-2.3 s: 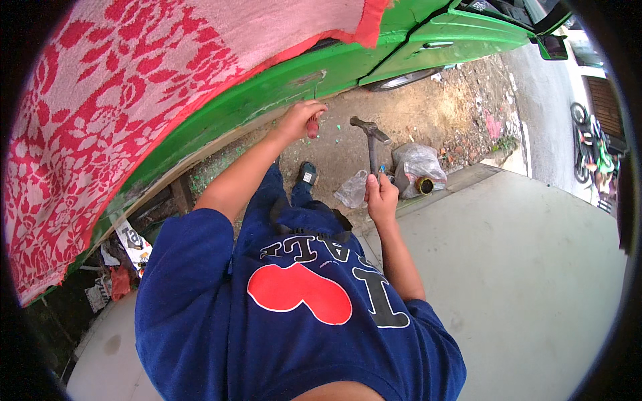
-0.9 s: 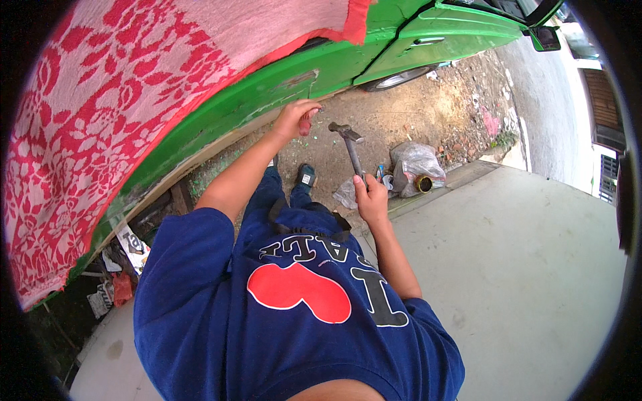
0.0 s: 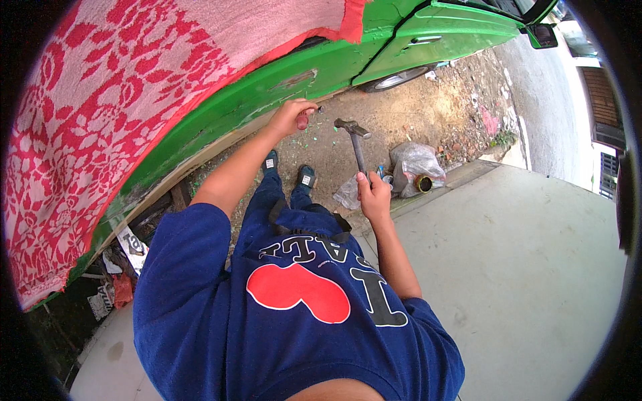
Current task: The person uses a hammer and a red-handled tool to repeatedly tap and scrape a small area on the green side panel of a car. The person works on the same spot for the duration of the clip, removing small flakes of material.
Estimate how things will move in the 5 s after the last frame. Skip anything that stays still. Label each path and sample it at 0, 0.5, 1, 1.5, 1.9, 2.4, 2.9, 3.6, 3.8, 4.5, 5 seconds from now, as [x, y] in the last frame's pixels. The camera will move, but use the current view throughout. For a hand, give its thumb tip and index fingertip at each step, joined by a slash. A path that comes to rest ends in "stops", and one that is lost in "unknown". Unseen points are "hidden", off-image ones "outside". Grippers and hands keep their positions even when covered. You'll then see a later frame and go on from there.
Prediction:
red-handled screwdriver: [302, 118] [311, 112] [309, 120] [301, 122] [290, 126] [275, 135] [223, 152] [228, 138] [221, 144] [201, 152] [200, 153]
metal hammer with gray grip: [359, 157] [364, 158] [368, 145] [369, 150] [370, 152] [366, 139] [321, 106] [302, 109] [286, 117] [290, 113] [274, 124]
left hand: [312, 113]/[316, 107] [307, 117]/[315, 107] [296, 115]/[305, 96] [288, 119]/[296, 97] [280, 124]/[291, 105] [265, 130]/[274, 114] [220, 155]/[226, 139] [225, 146]/[232, 131] [219, 152]/[226, 134] [200, 163]/[206, 150] [199, 164]/[208, 149]
right hand: [358, 175]/[364, 187] [361, 173]/[365, 187] [360, 155]/[362, 166] [361, 160]/[362, 170] [361, 162]/[363, 172] [348, 144]/[348, 149] [306, 102]/[316, 90] [285, 113]/[300, 96] [275, 119]/[286, 102] [275, 117]/[285, 100] [259, 128]/[269, 110]

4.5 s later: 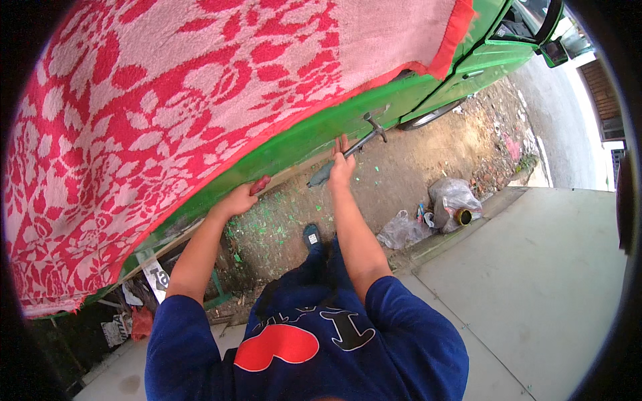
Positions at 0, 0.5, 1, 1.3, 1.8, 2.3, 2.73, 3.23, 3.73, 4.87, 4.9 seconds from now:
red-handled screwdriver: [257, 187] [256, 189] [258, 190] [258, 188] [258, 189] [258, 189] [257, 190] [241, 199] [232, 204] stops
metal hammer with gray grip: [352, 150] [336, 162] [335, 160] [339, 158] [338, 157] [352, 154] [339, 164] [320, 168] [320, 168] [324, 165] [322, 163]
left hand: [256, 200]/[261, 186] [256, 200]/[265, 185] [254, 201]/[262, 184] [256, 201]/[264, 184] [255, 201]/[265, 185] [255, 202]/[264, 187] [256, 201]/[266, 183] [240, 210]/[245, 194] [232, 216]/[235, 202] stops
right hand: [338, 154]/[346, 138] [321, 166]/[329, 147] [320, 162]/[328, 145] [325, 160]/[333, 146] [323, 161]/[331, 144] [337, 153]/[349, 137] [323, 168]/[332, 148] [304, 173]/[311, 154] [305, 171]/[313, 153] [307, 168]/[321, 144] [304, 167]/[318, 145]

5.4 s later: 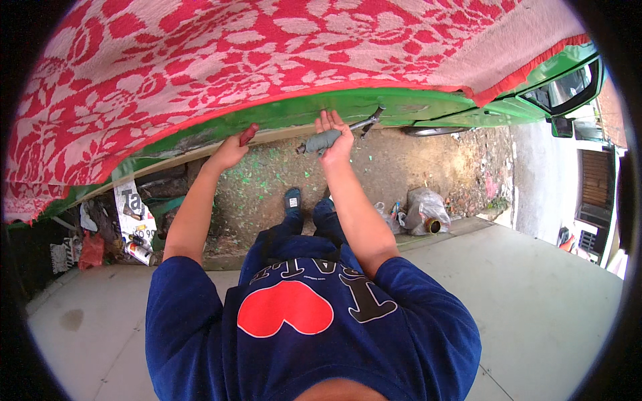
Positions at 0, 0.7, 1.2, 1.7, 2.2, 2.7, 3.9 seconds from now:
red-handled screwdriver: [246, 136] [249, 141] [246, 141] [247, 140] [235, 150] [286, 170] [326, 160]
metal hammer with gray grip: [346, 129] [330, 139] [331, 140] [335, 138] [369, 156] [391, 168] [377, 216]
left hand: [246, 149]/[250, 135] [246, 150]/[255, 133] [244, 150]/[247, 135] [248, 149]/[250, 137] [250, 146]/[247, 147] [292, 163]/[296, 154] [326, 165]/[322, 159]
right hand: [336, 125]/[334, 111] [320, 135]/[328, 124] [321, 133]/[325, 124] [326, 133]/[329, 123] [352, 163]/[357, 154] [384, 180]/[386, 166] [366, 225]/[366, 224]

